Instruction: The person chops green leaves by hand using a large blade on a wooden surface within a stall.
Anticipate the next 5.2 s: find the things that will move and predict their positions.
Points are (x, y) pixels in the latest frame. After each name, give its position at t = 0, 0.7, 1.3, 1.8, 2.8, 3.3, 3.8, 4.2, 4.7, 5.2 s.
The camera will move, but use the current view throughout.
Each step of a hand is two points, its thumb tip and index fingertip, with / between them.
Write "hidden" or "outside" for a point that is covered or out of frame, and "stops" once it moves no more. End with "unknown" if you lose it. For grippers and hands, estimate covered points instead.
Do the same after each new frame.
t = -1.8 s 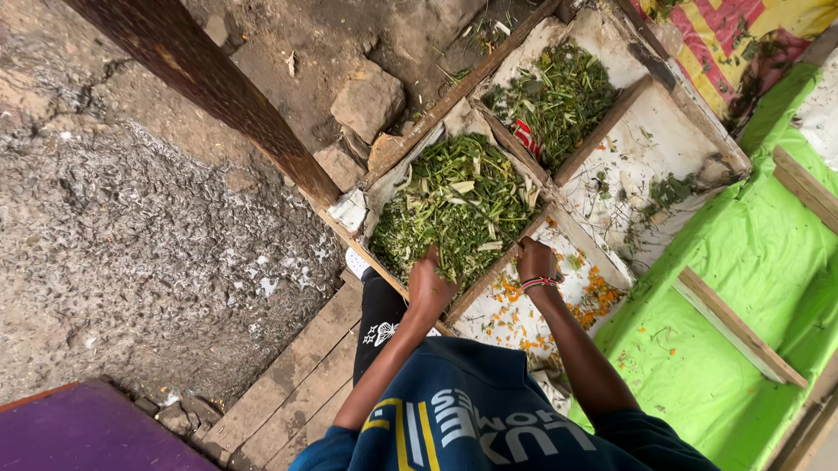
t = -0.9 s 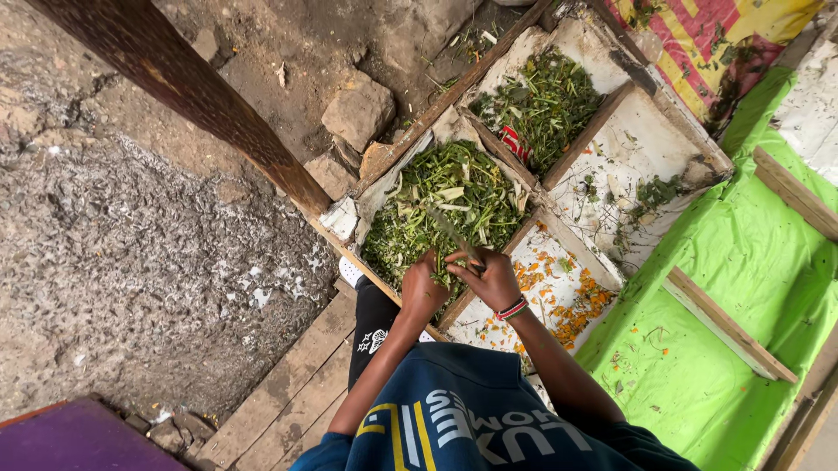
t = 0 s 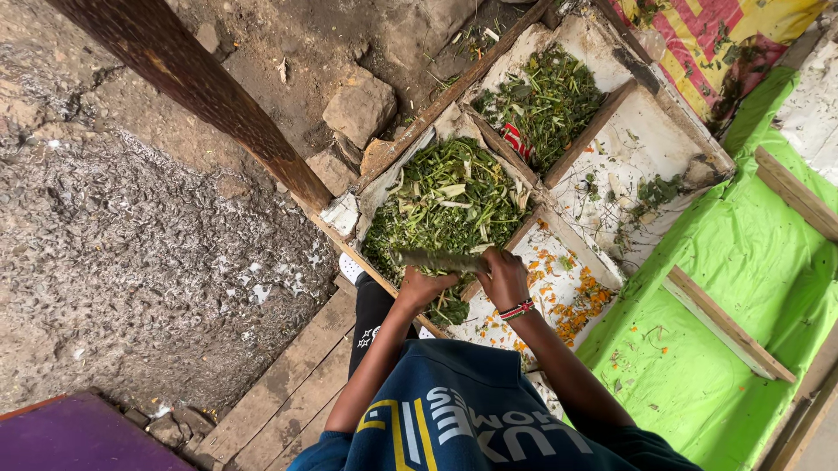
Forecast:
large knife with orange and black handle: (456, 263) (456, 271) (437, 263) (457, 279) (437, 270) (496, 228) (493, 227) (466, 281) (459, 274) (464, 250)
left hand: (453, 280)/(445, 266) (459, 282)/(455, 277) (465, 283)/(461, 280) (470, 282)/(478, 273) (467, 295)/(466, 275) (465, 283)/(459, 274) (471, 290)/(446, 301) (447, 288)/(442, 295) (452, 290)/(448, 290) (453, 291)/(436, 302)
right hand: (481, 268)/(485, 263) (490, 259)/(482, 261) (480, 265)/(476, 262) (495, 267)/(484, 269) (471, 266)/(457, 257) (484, 260)/(480, 249) (469, 278)/(470, 262) (490, 265)/(498, 272) (482, 262)/(486, 271) (500, 255)/(495, 257)

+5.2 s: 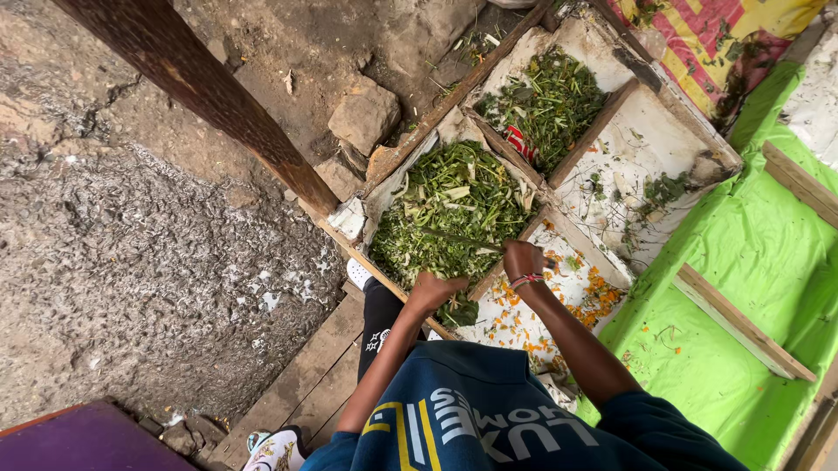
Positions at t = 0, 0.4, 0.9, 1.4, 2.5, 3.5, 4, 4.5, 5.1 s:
large knife with orange and black handle: (474, 243) (437, 288) (436, 273) (472, 254) (521, 223) (466, 267) (478, 238) (453, 279) (469, 241)
left hand: (463, 285)/(447, 297) (456, 289)/(448, 290) (463, 287)/(453, 289) (466, 291)/(459, 278) (486, 274)/(469, 263) (475, 275)/(456, 273) (469, 277)/(464, 267) (468, 276)/(454, 278) (475, 282)/(466, 269)
right hand: (510, 248)/(506, 250) (466, 277)/(471, 278) (473, 266)/(470, 270) (497, 259)/(496, 258) (472, 264)/(483, 273) (496, 256)/(498, 259) (515, 245)/(507, 244) (491, 265)/(488, 262) (504, 250)/(500, 251)

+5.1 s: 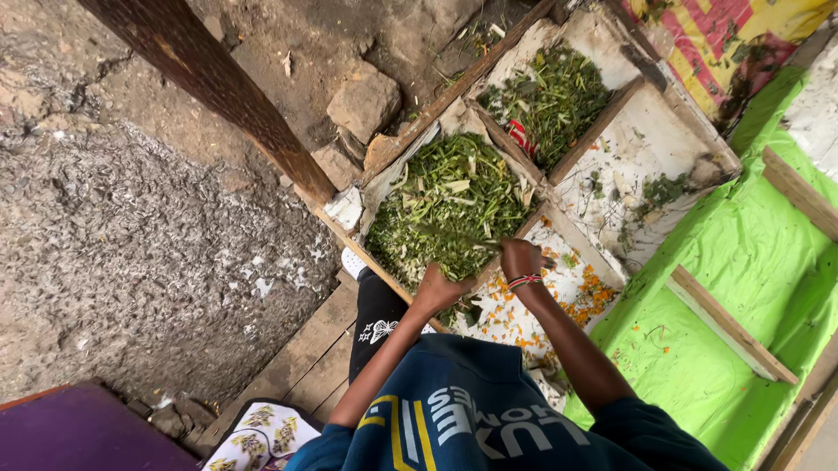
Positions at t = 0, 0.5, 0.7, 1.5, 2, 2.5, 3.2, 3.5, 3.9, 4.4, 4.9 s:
large knife with orange and black handle: (469, 239) (444, 247) (444, 246) (482, 217) (496, 223) (463, 285) (436, 295) (455, 277) (469, 249) (453, 281) (452, 282)
handful of green leaves: (454, 266) (446, 263) (448, 262) (433, 252) (436, 270) (436, 286) (438, 292) (440, 283) stops
left hand: (473, 282)/(465, 268) (461, 273)/(447, 273) (458, 284)/(453, 270) (449, 245)/(446, 248) (460, 265)/(457, 271) (458, 284)/(461, 282) (462, 287)/(461, 295) (458, 288)/(455, 293) (469, 291)/(468, 287) (468, 290)/(462, 290) (473, 290)/(462, 283)
right hand: (503, 251)/(499, 252) (465, 256)/(457, 238) (458, 259)/(453, 242) (449, 273)/(461, 249) (460, 279)/(472, 260) (494, 278)/(495, 280) (480, 279)/(477, 278) (487, 268)/(485, 272) (501, 254)/(494, 254) (483, 266)/(481, 270) (481, 273)/(483, 278)

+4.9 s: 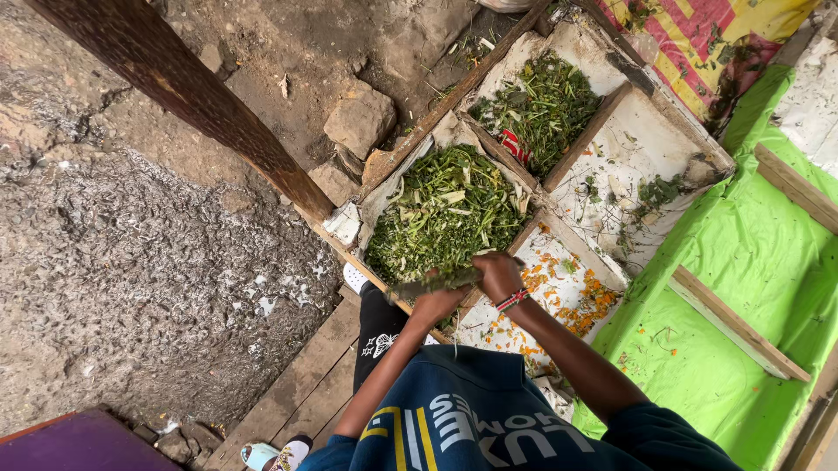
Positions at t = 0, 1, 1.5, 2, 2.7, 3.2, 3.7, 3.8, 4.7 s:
large knife with orange and black handle: (448, 280) (490, 230) (471, 233) (465, 243) (510, 229) (578, 218) (559, 227) (569, 228) (527, 219)
handful of green leaves: (440, 281) (449, 267) (452, 267) (453, 262) (452, 264) (450, 260) (463, 270) (461, 271) (439, 275)
left hand: (468, 287)/(458, 280) (466, 279)/(447, 268) (471, 278)/(450, 277) (471, 276)/(446, 276) (466, 282)/(455, 269) (476, 268)/(434, 252) (486, 282)/(471, 264) (483, 284)/(467, 269) (458, 281)/(428, 264)
right hand: (476, 270)/(478, 274) (472, 264)/(481, 264) (457, 259)/(458, 254) (460, 251)/(460, 245) (483, 238)/(485, 235) (511, 247)/(509, 246) (510, 262)/(507, 260) (516, 262)/(513, 259) (500, 259)/(496, 253)

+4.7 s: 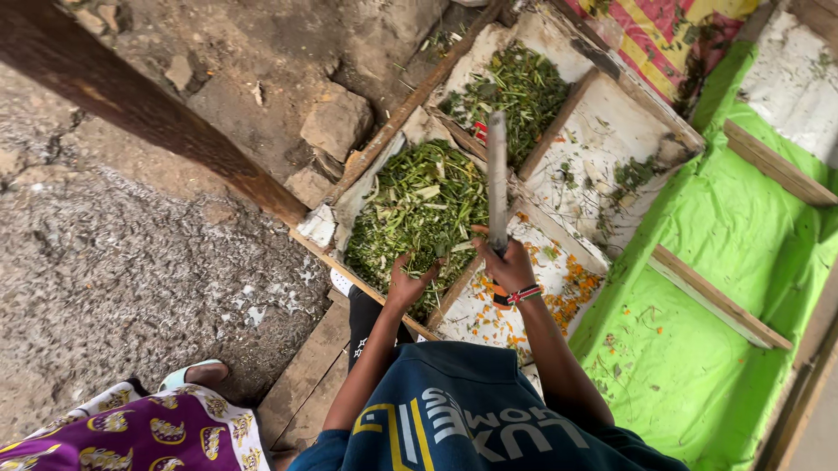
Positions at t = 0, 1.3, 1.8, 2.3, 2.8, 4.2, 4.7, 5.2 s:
large knife with orange and black handle: (498, 199) (460, 218) (454, 235) (467, 254) (455, 214) (435, 224) (405, 257) (424, 253)
handful of green leaves: (420, 263) (420, 269) (421, 268) (420, 272) (408, 259) (397, 272) (333, 299) (304, 296)
left hand: (439, 267)/(409, 253) (437, 272)/(430, 256) (435, 272)/(425, 251) (434, 275)/(428, 254) (424, 262)/(422, 256) (415, 266)/(413, 273) (349, 286)/(337, 294) (298, 278)/(301, 277)
right hand: (474, 242)/(471, 236) (458, 233)/(459, 244) (460, 246)/(463, 261) (466, 250)/(473, 276) (475, 240)/(469, 245) (443, 265)/(460, 248) (417, 297)/(430, 289) (433, 294)/(442, 289)

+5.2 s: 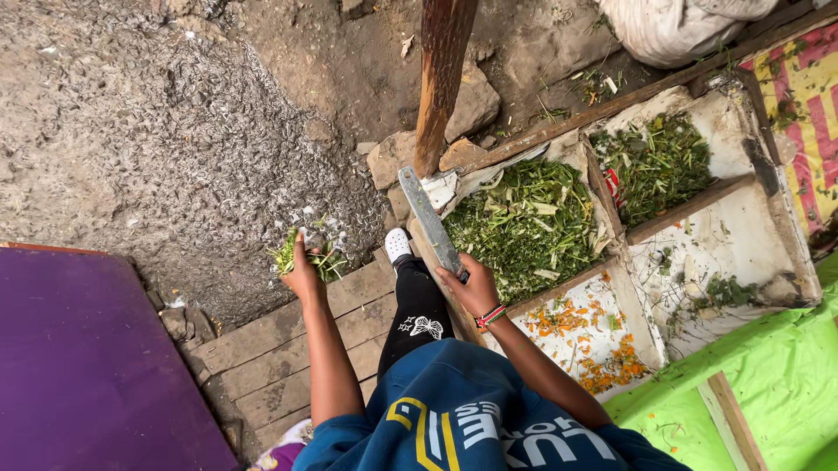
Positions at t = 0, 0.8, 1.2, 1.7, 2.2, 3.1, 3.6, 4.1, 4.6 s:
large knife with orange and black handle: (433, 228) (439, 206) (443, 204) (449, 205) (446, 211) (439, 212) (442, 223) (467, 216) (469, 211)
handful of green leaves: (301, 255) (434, 256) (439, 250) (444, 245) (443, 244) (441, 241) (434, 231) (424, 235) (436, 245)
left hand: (297, 236)/(300, 235) (436, 269)/(435, 244) (443, 262)/(443, 244) (452, 256)/(449, 243) (448, 256)/(448, 239) (445, 253)/(438, 243) (432, 247)/(435, 230) (450, 241)/(440, 251) (457, 244)/(447, 242)
right hand: (438, 270)/(448, 266) (428, 275)/(459, 249) (436, 263)/(460, 249) (443, 253)/(464, 250) (446, 250)/(463, 259) (447, 247)/(461, 253) (451, 244)/(456, 268) (472, 227)/(468, 245) (470, 230)/(466, 245)

